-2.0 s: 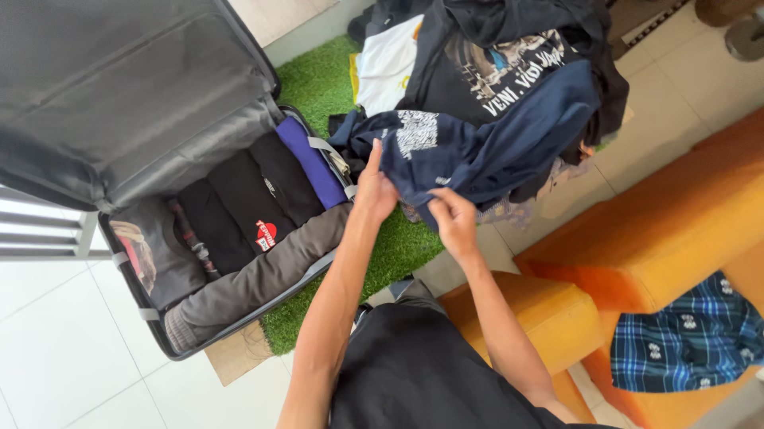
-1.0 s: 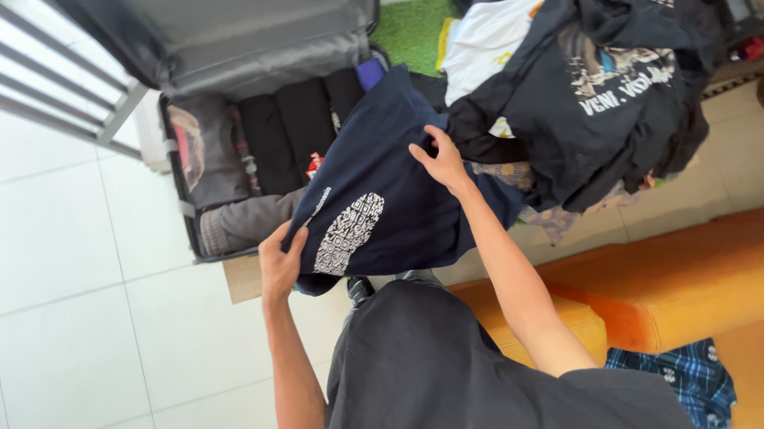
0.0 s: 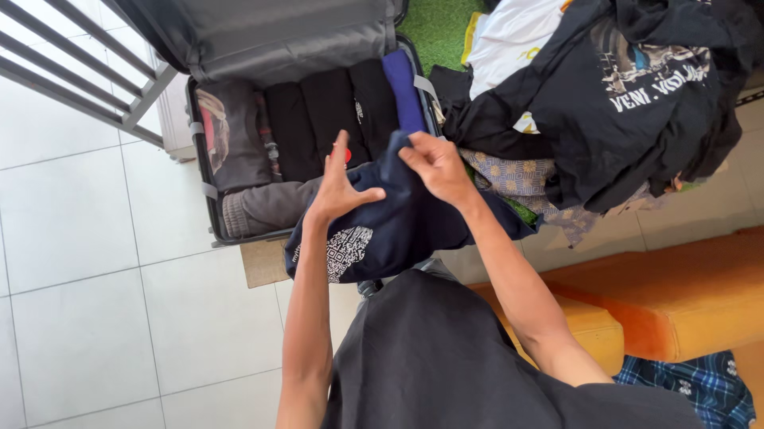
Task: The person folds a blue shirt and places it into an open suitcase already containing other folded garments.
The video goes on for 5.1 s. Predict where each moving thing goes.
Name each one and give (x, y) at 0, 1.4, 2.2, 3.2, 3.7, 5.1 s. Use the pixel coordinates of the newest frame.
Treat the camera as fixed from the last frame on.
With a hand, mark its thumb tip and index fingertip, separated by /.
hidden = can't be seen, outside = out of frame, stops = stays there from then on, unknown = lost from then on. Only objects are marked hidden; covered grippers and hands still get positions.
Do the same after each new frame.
navy blue T-shirt with white QR-code print: (394, 220) (288, 250) (324, 202) (330, 179) (343, 147) (333, 102)
left hand: (385, 193)/(348, 132) (100, 264)/(89, 262) (133, 185)/(119, 187) (118, 174)/(121, 167) (166, 79)/(162, 72) outside
right hand: (402, 152)/(399, 153) (451, 188)/(450, 184) (489, 125)/(499, 108) (475, 76)/(475, 70) (476, 41)/(476, 39) outside

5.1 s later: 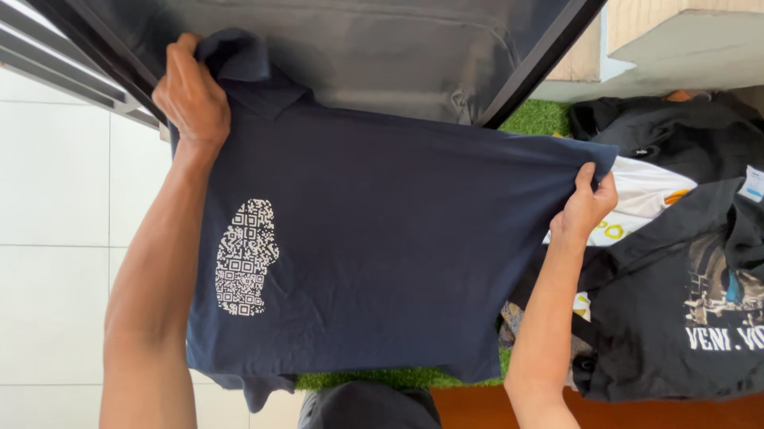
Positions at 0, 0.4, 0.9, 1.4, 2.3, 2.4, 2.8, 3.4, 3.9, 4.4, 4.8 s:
navy blue T-shirt with white QR-code print: (370, 244) (367, 248) (358, 247) (351, 238) (353, 245) (353, 245) (353, 245) (356, 246) (350, 273) (357, 275) (364, 285)
left hand: (191, 59)/(195, 41) (235, 71)/(217, 55) (220, 120)/(202, 93) (190, 230)/(205, 237) (193, 315)/(203, 305) (194, 325)/(209, 311) (188, 358)/(178, 343) (198, 421)/(204, 411) outside outside outside
right hand: (588, 162)/(588, 154) (557, 166)/(554, 162) (567, 175)/(570, 168) (465, 185)/(491, 160) (474, 307)/(486, 294) (468, 315)/(481, 303) (479, 365)/(478, 354) (479, 377)/(443, 348) (507, 387)/(491, 364) (527, 406)/(520, 388) outside/(540, 412)

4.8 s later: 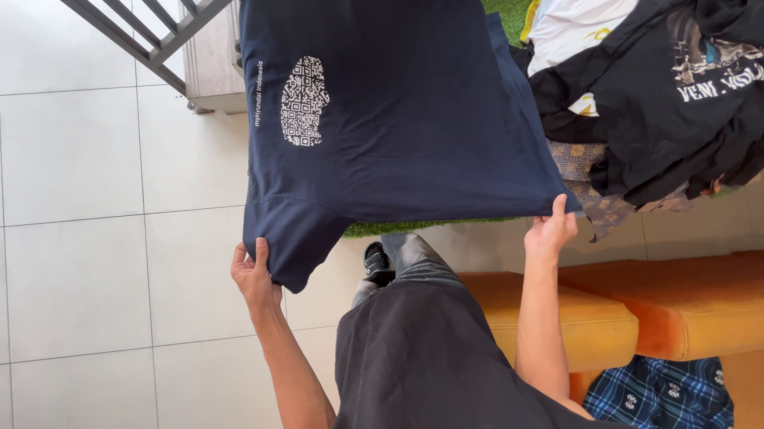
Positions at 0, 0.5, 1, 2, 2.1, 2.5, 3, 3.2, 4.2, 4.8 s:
navy blue T-shirt with white QR-code print: (388, 105) (382, 100) (378, 80) (373, 63) (372, 63) (371, 48) (369, 60) (368, 63) (366, 69) (361, 68)
left hand: (260, 238)/(259, 240) (239, 207)/(240, 215) (219, 140)/(224, 151) (237, 87)/(234, 83) (245, 95)/(234, 88) (243, 72)/(231, 56) (235, 68)/(239, 61) (238, 65)/(240, 60) (250, 117)/(237, 87) (252, 126)/(250, 89)
right hand: (564, 196)/(561, 189) (571, 182)/(570, 177) (589, 121)/(584, 123) (554, 93)/(541, 94) (551, 96)/(540, 98) (513, 53)/(500, 55) (388, 75)/(381, 76) (363, 77)/(352, 95) (318, 116)/(315, 103) (327, 123)/(318, 116)

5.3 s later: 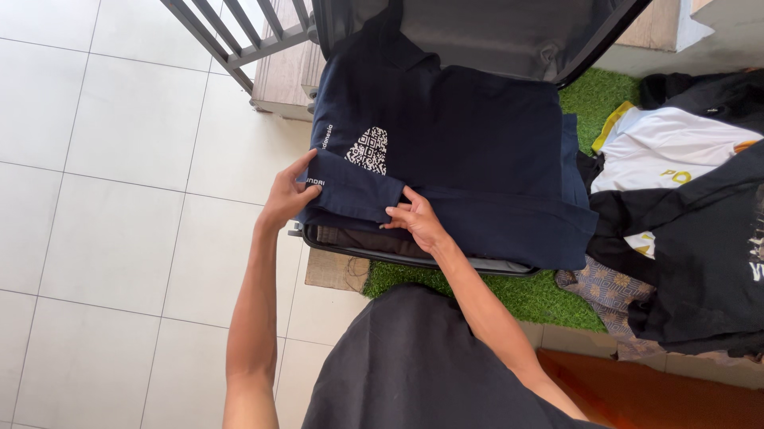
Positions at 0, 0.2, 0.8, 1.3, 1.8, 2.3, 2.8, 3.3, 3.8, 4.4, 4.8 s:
navy blue T-shirt with white QR-code print: (442, 162) (440, 164) (444, 166) (442, 164) (442, 167) (441, 168) (440, 165) (455, 158) (455, 158) (455, 158) (457, 168)
left hand: (316, 190)/(314, 150) (311, 193)/(294, 161) (297, 216)/(289, 205) (296, 214)/(293, 203) (287, 209)/(268, 194) (285, 209)/(281, 196) (293, 216)/(282, 194) (297, 191)/(287, 181) (332, 178)/(322, 154) (375, 71)/(375, 49) (380, 44)/(369, 17)
right hand: (387, 207)/(387, 186) (396, 201)/(396, 196) (394, 186)/(401, 184) (371, 163)/(375, 158) (322, 160)/(326, 152) (325, 151)/(330, 145) (371, 178)/(381, 168) (472, 201)/(477, 192) (556, 209)/(558, 203) (583, 143)/(586, 137) (570, 123)/(568, 98)

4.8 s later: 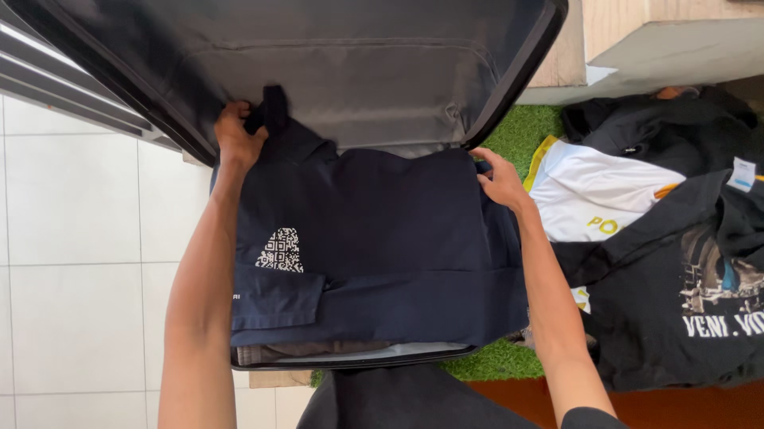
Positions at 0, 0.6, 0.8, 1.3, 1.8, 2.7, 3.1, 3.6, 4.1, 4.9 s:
navy blue T-shirt with white QR-code print: (370, 244) (362, 247) (362, 247) (355, 253) (356, 271) (357, 289) (357, 294) (352, 293) (326, 317) (348, 290)
left hand: (264, 129)/(245, 106) (247, 116)/(228, 109) (227, 121)/(229, 112) (203, 144)/(221, 132) (198, 203)/(202, 189) (224, 307)/(227, 292) (213, 315)/(214, 300) (211, 315)/(212, 303) (217, 325)/(223, 305) (218, 224)/(220, 201)
right hand: (479, 178)/(472, 152) (501, 165)/(502, 159) (505, 164)/(509, 161) (513, 175)/(524, 168) (525, 203)/(539, 200) (503, 289)/(515, 290) (512, 296)/(520, 298) (495, 295)/(504, 296) (395, 296)/(403, 286) (288, 234)/(287, 213)

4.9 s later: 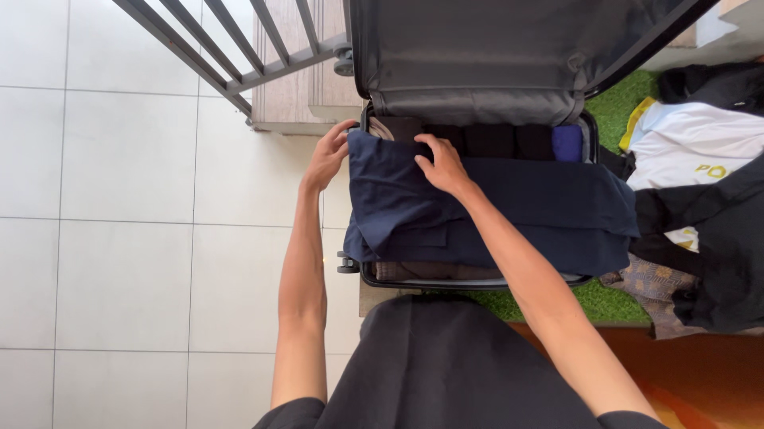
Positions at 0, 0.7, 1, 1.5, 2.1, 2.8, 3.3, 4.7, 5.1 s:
navy blue T-shirt with white QR-code print: (487, 209) (478, 200) (474, 200) (481, 211) (484, 207) stops
left hand: (353, 143)/(355, 121) (336, 135)/(342, 121) (321, 136)/(320, 124) (372, 244)/(359, 247) (352, 214)/(359, 224) (357, 251)/(343, 226) (353, 266)/(365, 245) (367, 191)/(364, 166) (375, 208)/(365, 176)
right hand: (417, 158)/(417, 138) (409, 151)/(414, 142) (398, 193)/(399, 191) (432, 223)/(430, 221) (428, 225)/(418, 220) (436, 237)/(444, 215) (451, 248)/(445, 228) (436, 192)/(434, 185) (438, 193)/(440, 179)

